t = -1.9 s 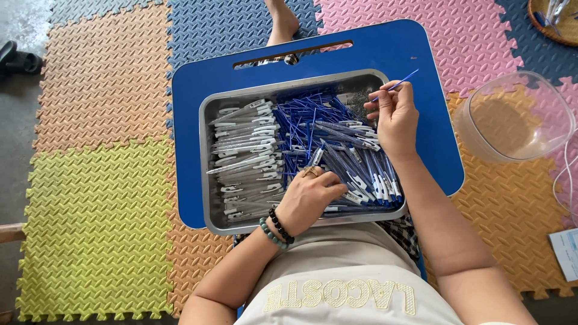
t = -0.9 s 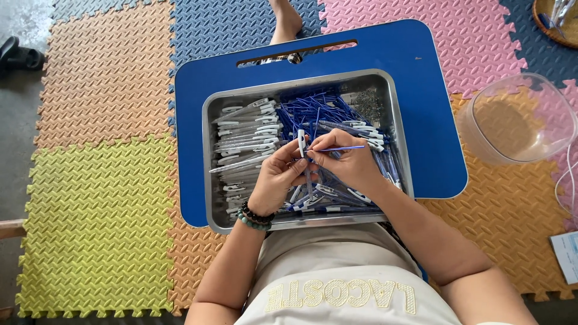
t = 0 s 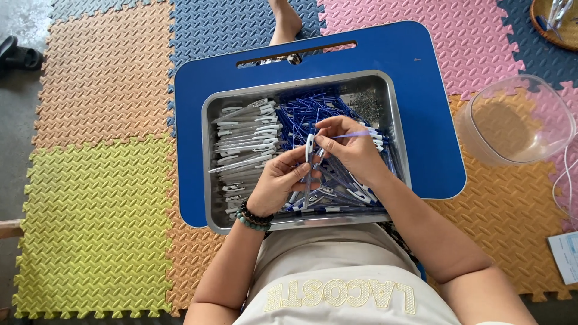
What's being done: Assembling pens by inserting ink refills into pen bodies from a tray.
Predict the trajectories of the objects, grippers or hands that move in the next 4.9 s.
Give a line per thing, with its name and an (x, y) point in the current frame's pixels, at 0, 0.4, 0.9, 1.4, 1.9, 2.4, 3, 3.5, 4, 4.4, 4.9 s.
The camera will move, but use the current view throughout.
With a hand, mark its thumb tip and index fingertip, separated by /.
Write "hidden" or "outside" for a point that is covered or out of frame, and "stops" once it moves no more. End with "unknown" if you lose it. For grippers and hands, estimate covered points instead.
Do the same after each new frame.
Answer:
blue ink refill: (347, 135) (342, 133) (338, 146) (335, 154) (346, 141) (353, 123) (326, 139) (307, 150) (321, 135) (384, 89) (382, 91)
clear pen with white clip: (309, 167) (304, 163) (303, 162) (305, 162) (304, 165) (307, 182) (288, 183) (281, 186) (272, 190) (236, 159) hidden
blue ink refill with plunger: hidden hidden hidden hidden hidden (318, 147) (311, 139) (313, 133) stops
left hand: (307, 165)/(309, 145) (302, 160)/(303, 140) (301, 160)/(299, 140) (303, 160)/(298, 140) (302, 160)/(303, 142) (308, 177)/(312, 157) (289, 167)/(294, 152) (285, 166)/(290, 164) (279, 169)/(284, 162) (238, 160)/(246, 151) (269, 160)/(274, 150)
right hand: (317, 137)/(321, 126) (315, 143)/(321, 139) (309, 154)/(318, 149) (306, 155)/(319, 153) (322, 142)/(323, 133) (322, 121)/(319, 125) (311, 129)/(314, 106) (315, 136)/(307, 146) (328, 127)/(318, 131) (380, 86)/(376, 88) (379, 90)/(374, 90)

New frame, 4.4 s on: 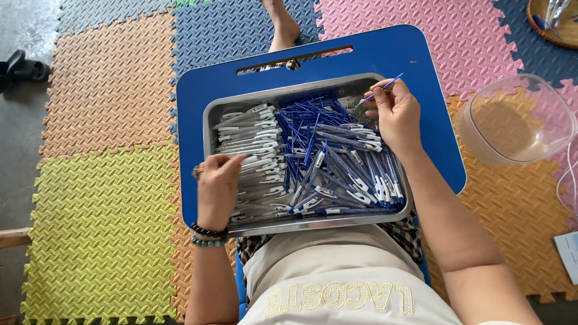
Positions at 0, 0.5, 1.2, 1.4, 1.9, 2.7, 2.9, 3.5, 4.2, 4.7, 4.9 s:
blue ink refill: (381, 89) (379, 91) (389, 87) (385, 94) (332, 144) (331, 156) (329, 162) (350, 138) (349, 128) (325, 129) (315, 129)
clear pen with white clip: (336, 193) (336, 193) (335, 194) (315, 168) (299, 164) (302, 166) (302, 166) (310, 180) (306, 192) stops
left hand: (239, 163)/(246, 154) (269, 163)/(274, 153) (321, 191)/(321, 185) (298, 163)/(299, 155) (300, 162)/(289, 133) (304, 166)/(293, 138) (303, 166)/(291, 139) (311, 176)/(309, 151) (307, 187)/(305, 150) (305, 184)/(301, 149) (307, 182)/(304, 157)
right hand: (378, 87)/(373, 89) (376, 90)/(371, 91) (376, 92)/(379, 88) (364, 99)/(371, 93) (307, 153)/(313, 147) (304, 160)/(313, 158) (304, 160)/(312, 160) (312, 137)/(314, 143) (318, 130)/(321, 127) (313, 127)/(306, 138) (308, 144)/(307, 146)

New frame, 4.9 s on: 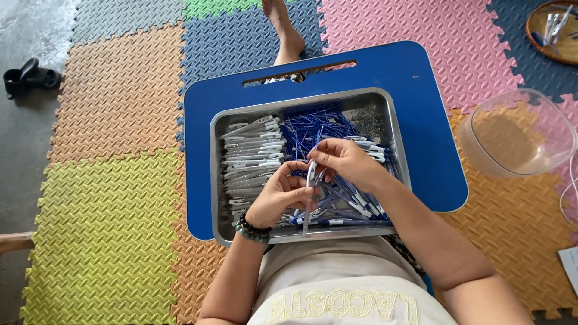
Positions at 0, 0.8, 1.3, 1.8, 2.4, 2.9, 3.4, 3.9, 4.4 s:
blue ink refill: (319, 138) (382, 99) (392, 95) (390, 96) (374, 95) (339, 129) (333, 141) (336, 145) (337, 156)
clear pen with white clip: (309, 198) (247, 152) stops
clear pen with white clip: hidden (308, 187) (308, 187) (309, 187) (305, 146) (281, 168) (305, 171) (308, 169) (309, 168)
left hand: (310, 189)/(308, 165) (250, 159)/(258, 145) (299, 178)/(301, 173) (307, 209)/(299, 199) (282, 162)/(291, 145) (270, 147)/(271, 141) (302, 162)/(306, 147) stops
right hand: (312, 152)/(311, 154) (378, 99)/(383, 97) (390, 95)/(391, 93) (389, 96)/(386, 97) (358, 105)/(365, 100) (330, 142)/(332, 138) (316, 153)/(320, 145) (314, 155)/(320, 150) (312, 158)/(319, 154)

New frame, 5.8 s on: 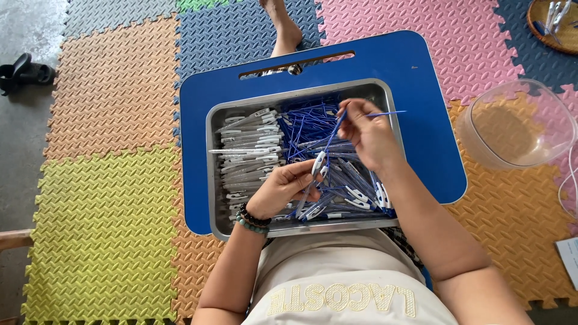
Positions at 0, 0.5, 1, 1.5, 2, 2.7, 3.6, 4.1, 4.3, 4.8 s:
blue ink refill: (378, 114) (368, 113) (344, 127) (322, 140) (359, 101) (380, 82) (381, 84) (373, 99) (346, 127) (333, 139)
clear pen with white clip: (310, 184) (300, 187) (299, 189) (283, 180) (256, 149) (248, 143) (248, 148) hidden hidden hidden
clear pen with white clip: hidden hidden hidden hidden hidden (311, 187) (310, 189) (303, 165) (302, 161) (307, 161)
blue ink refill with plunger: (334, 132) (327, 165) hidden hidden hidden hidden hidden hidden hidden hidden
left hand: (308, 175)/(316, 158) (299, 178)/(305, 153) (296, 173)/(305, 149) (288, 165)/(301, 158) (243, 137)/(243, 133) (238, 144)/(239, 134) (317, 182)/(307, 175) (296, 154)/(303, 145) (300, 159)/(296, 136) (304, 159)/(306, 139)
right hand: (354, 102)/(344, 105) (341, 107)/(342, 111) (313, 137)/(305, 144) (323, 131)/(319, 143) (360, 96)/(351, 103) (373, 86)/(363, 93) (373, 86)/(364, 94) (377, 93)/(359, 103) (326, 131)/(329, 122) (313, 151)/(319, 142)

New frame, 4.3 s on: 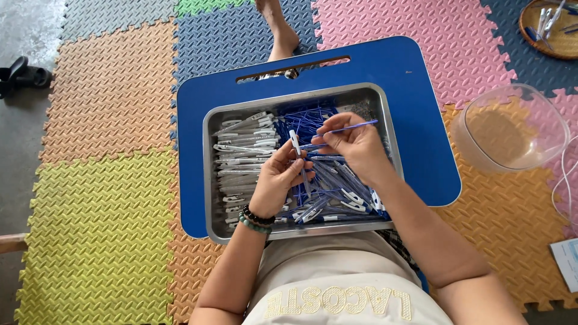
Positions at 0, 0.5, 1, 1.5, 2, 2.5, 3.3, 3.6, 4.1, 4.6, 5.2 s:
blue ink refill: (345, 128) (332, 140) (336, 146) (335, 150) (345, 144) (349, 132) (339, 143) (338, 147) (335, 154) (343, 154) (354, 109)
clear pen with white clip: (301, 162) (307, 162) (307, 163) (308, 164) (309, 166) (315, 173) (306, 164) (306, 165) (307, 164) (309, 167) (315, 179)
left hand: (299, 160)/(295, 138) (304, 160)/(305, 141) (304, 162)/(305, 144) (306, 162)/(305, 144) (306, 163)/(308, 146) (313, 172)/(316, 153) (305, 161)/(303, 136) (305, 162)/(303, 136) (306, 162)/(302, 136) (307, 164)/(305, 141) (317, 176)/(320, 152)
right hand: (325, 132)/(328, 124) (312, 153)/(318, 143) (312, 152)/(319, 148) (309, 153)/(315, 150) (320, 145)/(317, 139) (318, 133)/(319, 136) (312, 152)/(321, 146) (309, 156)/(314, 149) (307, 156)/(315, 154) (313, 154)/(319, 153) (329, 116)/(327, 122)

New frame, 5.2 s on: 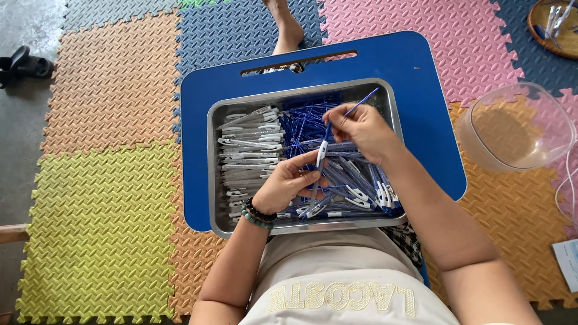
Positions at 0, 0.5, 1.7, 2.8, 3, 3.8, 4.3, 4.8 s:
blue ink refill: (357, 105) (363, 87) (374, 81) (382, 83) (394, 81) (326, 128) (336, 131) (337, 145)
clear pen with white clip: (317, 175) (311, 184) (241, 125) stops
clear pen with white clip: hidden hidden hidden (346, 184) (346, 186) (293, 151) (306, 156) (307, 157)
blue ink refill with plunger: (326, 135) (328, 119) hidden hidden hidden hidden hidden hidden
left hand: (318, 173)/(322, 149) (311, 179)/(314, 143) (240, 134)/(253, 119) (353, 201)/(357, 199) (353, 204)/(356, 199) (287, 143)/(283, 123) (304, 152)/(299, 127) (307, 153)/(299, 128)
right hand: (331, 111)/(330, 118) (344, 83)/(340, 95) (365, 95)/(371, 96) (371, 91)/(373, 93) (380, 87)/(379, 87) (323, 154)/(329, 154) (309, 141)/(315, 134) (309, 146)/(315, 142)

